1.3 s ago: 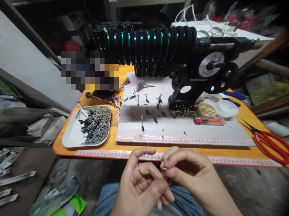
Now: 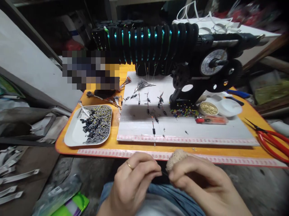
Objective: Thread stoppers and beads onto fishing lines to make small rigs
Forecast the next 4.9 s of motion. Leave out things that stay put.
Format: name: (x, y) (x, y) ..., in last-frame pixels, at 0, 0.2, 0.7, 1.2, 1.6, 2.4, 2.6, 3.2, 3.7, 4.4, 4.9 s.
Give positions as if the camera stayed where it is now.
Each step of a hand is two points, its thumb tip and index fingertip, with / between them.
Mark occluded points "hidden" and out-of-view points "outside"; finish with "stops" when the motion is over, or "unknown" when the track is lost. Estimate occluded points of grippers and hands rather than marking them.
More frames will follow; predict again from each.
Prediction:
fishing line rig with black sleeve: (154, 131) (146, 134) (151, 135) (155, 136) (154, 128) (158, 136) (154, 136) (142, 134) (140, 131) (146, 133) (146, 132)
small gold bead: (163, 172) (163, 171) (162, 174) hidden hidden hidden (177, 156) (166, 148) (158, 143) hidden hidden
left hand: (155, 170)/(162, 171) (163, 175)/(163, 170) (164, 181)/(160, 164) (164, 185)/(178, 172) (154, 167)/(170, 151) (172, 159)/(190, 146) (167, 158)/(178, 161) (152, 150)/(155, 156) (149, 145)/(154, 147) (153, 144)/(155, 149) (154, 148)/(158, 149)
right hand: (172, 177)/(173, 181) (167, 168)/(177, 170) (167, 169)/(179, 171) (165, 168)/(175, 170) (169, 157)/(169, 157) (191, 163)/(200, 162) (181, 156)/(192, 150) (178, 158)/(171, 165) (168, 154)/(161, 158) (164, 149)/(157, 143) (164, 150)/(162, 154)

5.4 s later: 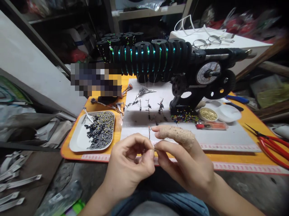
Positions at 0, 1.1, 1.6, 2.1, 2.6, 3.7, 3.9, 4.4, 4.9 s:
fishing line rig with black sleeve: (149, 137) (144, 140) (149, 140) (151, 142) (152, 139) (154, 129) (158, 126) (161, 127) (158, 128)
left hand: (152, 151)/(152, 153) (151, 160)/(158, 159) (156, 158)/(158, 162) (157, 158)/(158, 160) (161, 155)/(164, 157) (154, 143)/(157, 144) stops
right hand: (162, 152)/(156, 148) (164, 158)/(163, 159) (163, 158)/(161, 163) (167, 162)/(163, 156) (171, 157)/(167, 156) (171, 146)/(168, 146) (171, 146)/(169, 145) (174, 145)/(171, 144) (176, 145)/(174, 145)

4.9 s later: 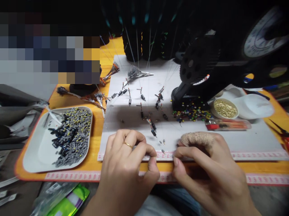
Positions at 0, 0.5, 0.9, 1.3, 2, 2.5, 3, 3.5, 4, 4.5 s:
red-handled pliers: (284, 136) (284, 136) (284, 136) (284, 136) (284, 136) (284, 136) (284, 136) (284, 136) (262, 184) outside
fishing line rig with black sleeve: (154, 130) (161, 133) (167, 131) (167, 130) (167, 143) (170, 181) (172, 172) (157, 171) (168, 169) (169, 173)
left hand: (146, 155)/(151, 157) (146, 156)/(151, 158) (146, 155)/(150, 158) (145, 154)/(151, 157) (152, 194)/(161, 207) (202, 212)/outside outside (201, 200)/(200, 203) (190, 188)/(202, 193) (185, 193)/(207, 208)
right hand: (178, 157)/(176, 158) (186, 158)/(185, 158) (189, 157)/(186, 158) (188, 157)/(186, 157) (198, 196)/(207, 204) unknown

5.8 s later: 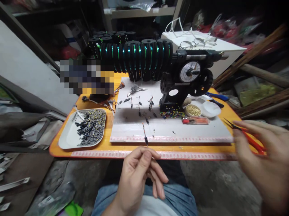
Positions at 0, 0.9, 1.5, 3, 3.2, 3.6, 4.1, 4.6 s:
red-handled pliers: (247, 137) (236, 133) stops
fishing line rig with black sleeve: (146, 140) (144, 120) (151, 116) hidden hidden hidden hidden hidden
fishing line rig with black sleeve: (132, 106) (132, 106) hidden hidden (139, 130) (132, 127) (136, 134) (135, 136)
small dark stopper: hidden hidden hidden hidden (78, 136) (121, 162) (126, 172) (127, 173)
left hand: (149, 152)/(159, 160) (125, 110)/(124, 99) (128, 108)/(133, 110) (78, 138)/(80, 140) (74, 137)/(75, 138) (119, 163)/(116, 163) (127, 166)/(125, 165) (127, 169)/(126, 164)
right hand: (230, 138)/(233, 120) (144, 127)/(140, 132) (149, 120)/(146, 124) unknown

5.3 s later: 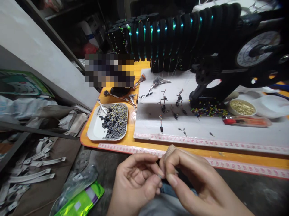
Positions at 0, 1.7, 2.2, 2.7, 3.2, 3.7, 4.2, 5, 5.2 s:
fishing line rig with black sleeve: (162, 129) hidden (168, 121) (157, 123) (158, 123) (164, 121) (166, 123) (172, 136) (165, 137)
small gold bead: hidden hidden (199, 159) (188, 169) (187, 173) (184, 175) stops
right hand: (170, 177)/(174, 185) (251, 102)/(243, 104) (199, 160)/(201, 155) (192, 167)/(194, 168) (187, 174)/(191, 176) (190, 179)/(187, 171) (201, 186)/(203, 195) (191, 171)/(199, 173) (190, 171)/(199, 173)

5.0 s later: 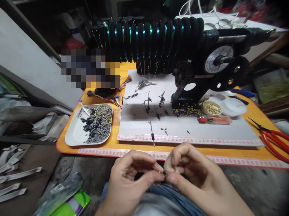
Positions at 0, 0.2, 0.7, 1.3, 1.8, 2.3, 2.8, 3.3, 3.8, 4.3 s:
fishing line rig with black sleeve: (153, 137) (147, 138) (151, 138) (156, 130) (159, 135) (164, 134) (146, 131) (141, 125) (147, 127) (147, 129)
left hand: (163, 172)/(154, 164) (162, 173)/(154, 165) (157, 179)/(176, 179) (151, 162)/(158, 162) (158, 156)/(160, 143) (171, 154)/(183, 151) (159, 153)/(163, 156) (152, 144)/(156, 148) (162, 144)/(167, 143) (156, 144)/(159, 146)
right hand: (167, 169)/(175, 170) (166, 169)/(175, 170) (163, 165)/(174, 163) (174, 166)/(173, 163) (191, 168)/(198, 173) (188, 152)/(194, 151) (183, 158)/(171, 151) (183, 152)/(180, 150) (175, 156)/(165, 154) (163, 146)/(158, 142)

